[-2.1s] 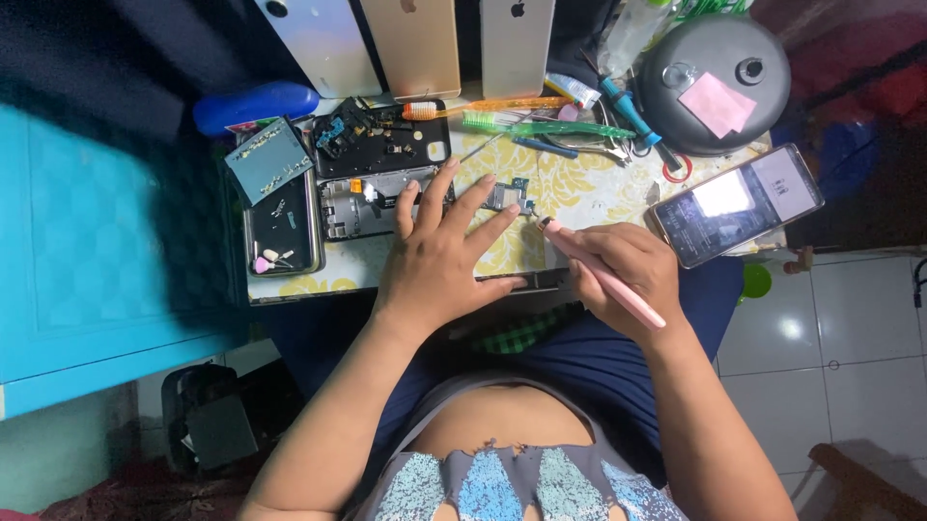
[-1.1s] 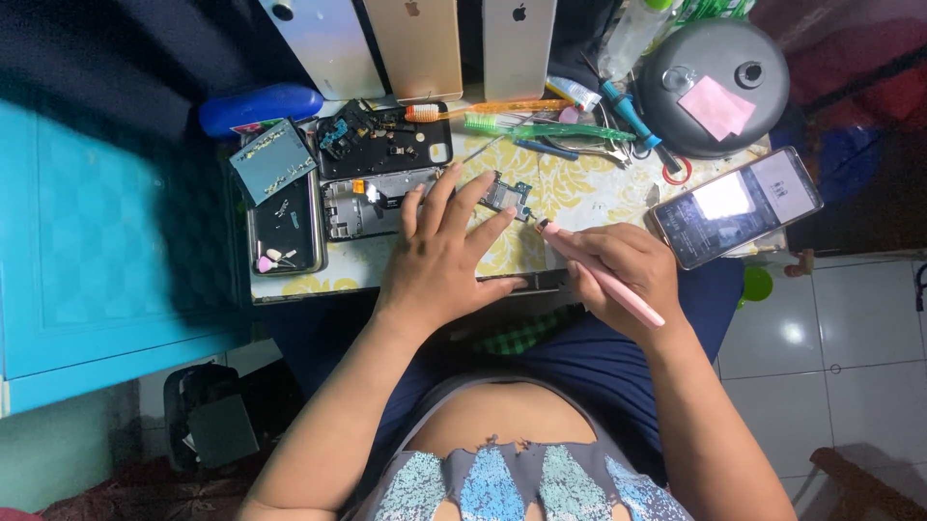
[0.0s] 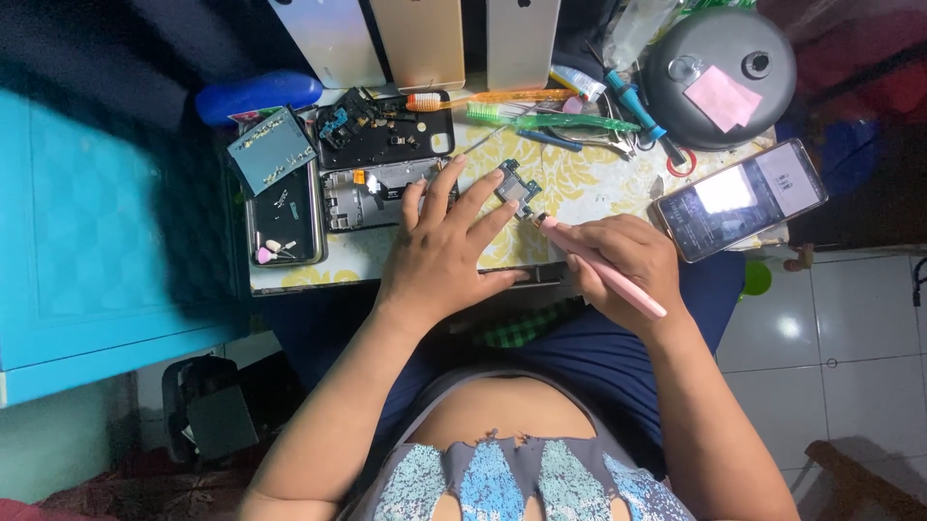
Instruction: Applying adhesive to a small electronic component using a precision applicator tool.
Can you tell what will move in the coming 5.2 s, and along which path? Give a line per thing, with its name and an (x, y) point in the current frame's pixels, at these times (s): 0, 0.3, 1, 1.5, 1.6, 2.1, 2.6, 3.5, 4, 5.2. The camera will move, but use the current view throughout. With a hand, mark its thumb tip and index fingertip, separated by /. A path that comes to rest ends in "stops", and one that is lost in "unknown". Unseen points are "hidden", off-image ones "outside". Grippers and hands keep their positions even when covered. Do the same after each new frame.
pink pen-shaped rotary tool: (603, 266) (603, 265) (606, 260) (704, 264) (714, 267) (623, 252) (607, 255) stops
left hand: (522, 273)/(515, 209) (521, 272)/(514, 209) (516, 272)/(515, 208) (539, 292)/(523, 228) (545, 290)/(524, 230) (539, 262)/(510, 196) (546, 272)/(517, 199) (542, 271)/(517, 202) (547, 273)/(516, 201) (550, 272)/(515, 201)
right hand: (570, 257)/(562, 235) (571, 255)/(563, 233) (576, 250)/(571, 229) (714, 260)/(706, 245) (729, 268)/(719, 246) (580, 230)/(579, 202) (570, 237)/(571, 222) (572, 235)/(574, 224) (571, 234)/(574, 225) (570, 230)/(574, 216)

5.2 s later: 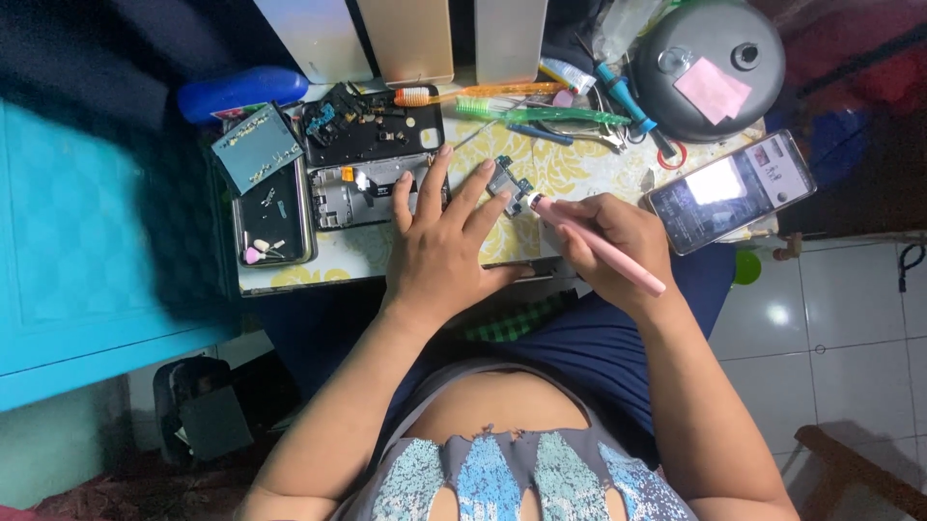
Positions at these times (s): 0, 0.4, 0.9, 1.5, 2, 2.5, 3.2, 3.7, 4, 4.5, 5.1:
left hand: (542, 268)/(506, 197) (543, 267)/(506, 198) (539, 265)/(507, 198) (523, 261)/(505, 199) (521, 256)/(509, 199) (517, 256)/(509, 199) (520, 261)/(507, 197) (515, 264)/(516, 191) (521, 263)/(515, 187) (532, 264)/(508, 187) (515, 260)/(508, 191)
right hand: (562, 225)/(566, 212) (564, 222)/(568, 211) (565, 224)/(570, 212) (563, 238)/(577, 223) (558, 237)/(577, 228) (562, 233)/(576, 226) (571, 241)/(584, 232) (570, 241)/(585, 232) (567, 244)/(583, 233) (555, 243)/(571, 234) (559, 241)/(571, 231)

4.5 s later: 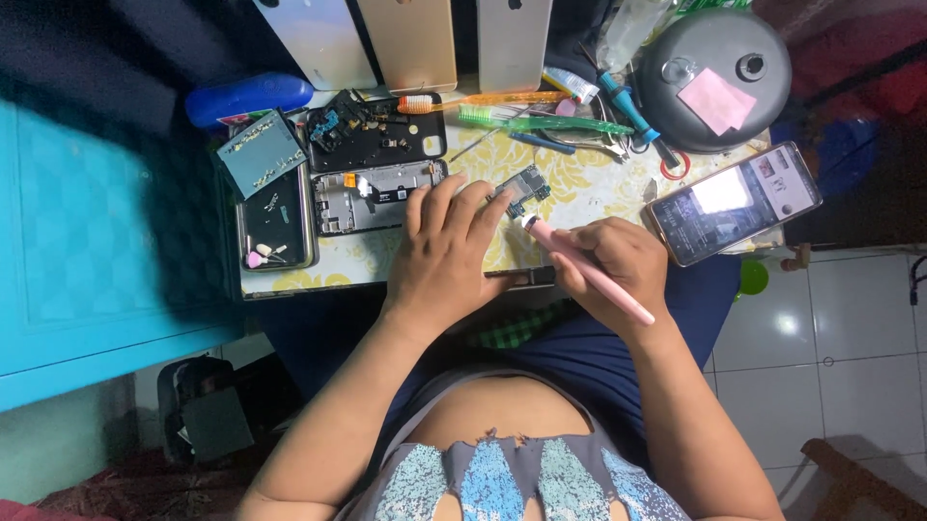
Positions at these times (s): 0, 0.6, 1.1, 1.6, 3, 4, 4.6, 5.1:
left hand: (531, 272)/(508, 195) (514, 268)/(508, 199) stops

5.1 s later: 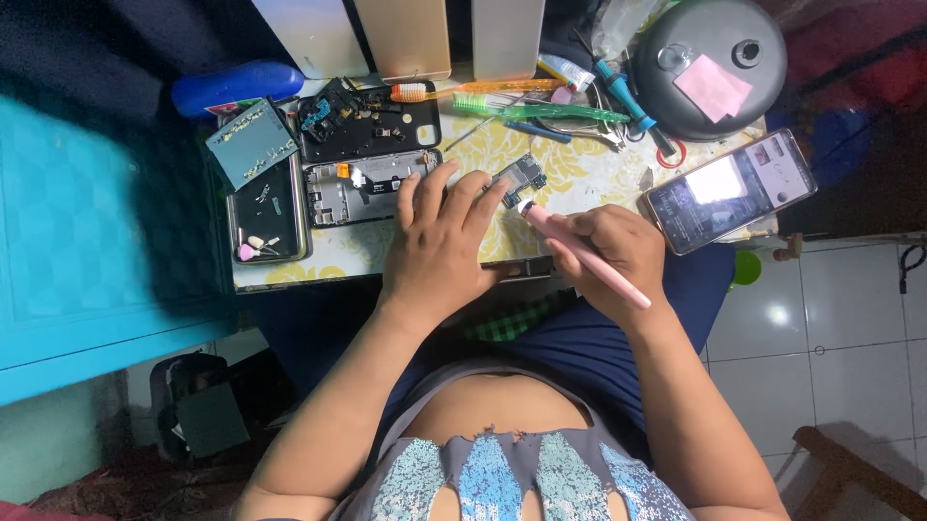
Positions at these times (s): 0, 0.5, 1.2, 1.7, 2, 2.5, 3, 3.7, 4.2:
right hand: (554, 238)/(571, 228) (550, 237)/(568, 228) (551, 237)/(566, 226) (557, 234)/(575, 217) (550, 235)/(570, 222) (554, 236)/(570, 221) (555, 236)/(548, 224) (575, 254)/(558, 229) (572, 252)/(557, 227)

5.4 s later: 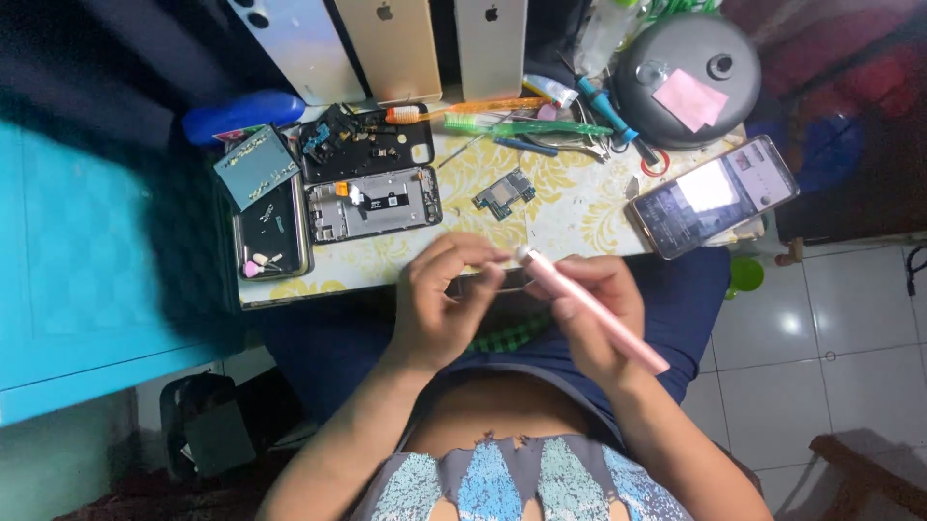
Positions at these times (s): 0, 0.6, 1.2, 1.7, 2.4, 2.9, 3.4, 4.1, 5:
pink pen-shaped rotary tool: (591, 308) (543, 334) (474, 291) (402, 321) (444, 301) (450, 317) (436, 315) (435, 316) (421, 318)
green toothbrush: (526, 127) (526, 127) (526, 127) (521, 140) (509, 199) (529, 241) (525, 240) (530, 241) (516, 251)
left hand: (507, 269)/(508, 257) (468, 249)/(479, 253) (424, 252)/(451, 240) (383, 279)/(407, 239) (443, 259)/(441, 218) (454, 272)/(461, 234) (436, 273)/(444, 228) (443, 278)/(454, 231) (425, 285)/(436, 241)
right hand: (559, 308)/(563, 273) (504, 322)/(508, 292) (532, 252)/(526, 192) (545, 140)/(572, 129) (540, 218)/(547, 225) (552, 249)/(562, 264) (548, 243)/(552, 262) (557, 242)/(546, 248) (533, 259)/(532, 247)

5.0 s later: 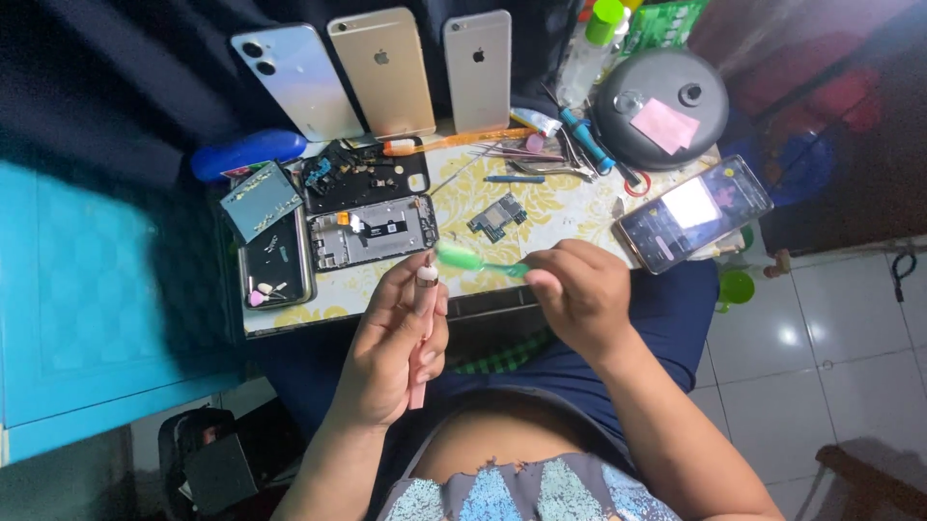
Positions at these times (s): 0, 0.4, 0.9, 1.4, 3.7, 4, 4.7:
pink pen-shaped rotary tool: (422, 336) (429, 347) (410, 322) (415, 328) (419, 303) (418, 301) (441, 317)
left hand: (424, 304)/(434, 262) (439, 309)/(451, 268) (430, 310)/(432, 265) (437, 324)/(429, 278) (429, 304)/(425, 256) (429, 304)/(426, 259) (459, 321)/(462, 278)

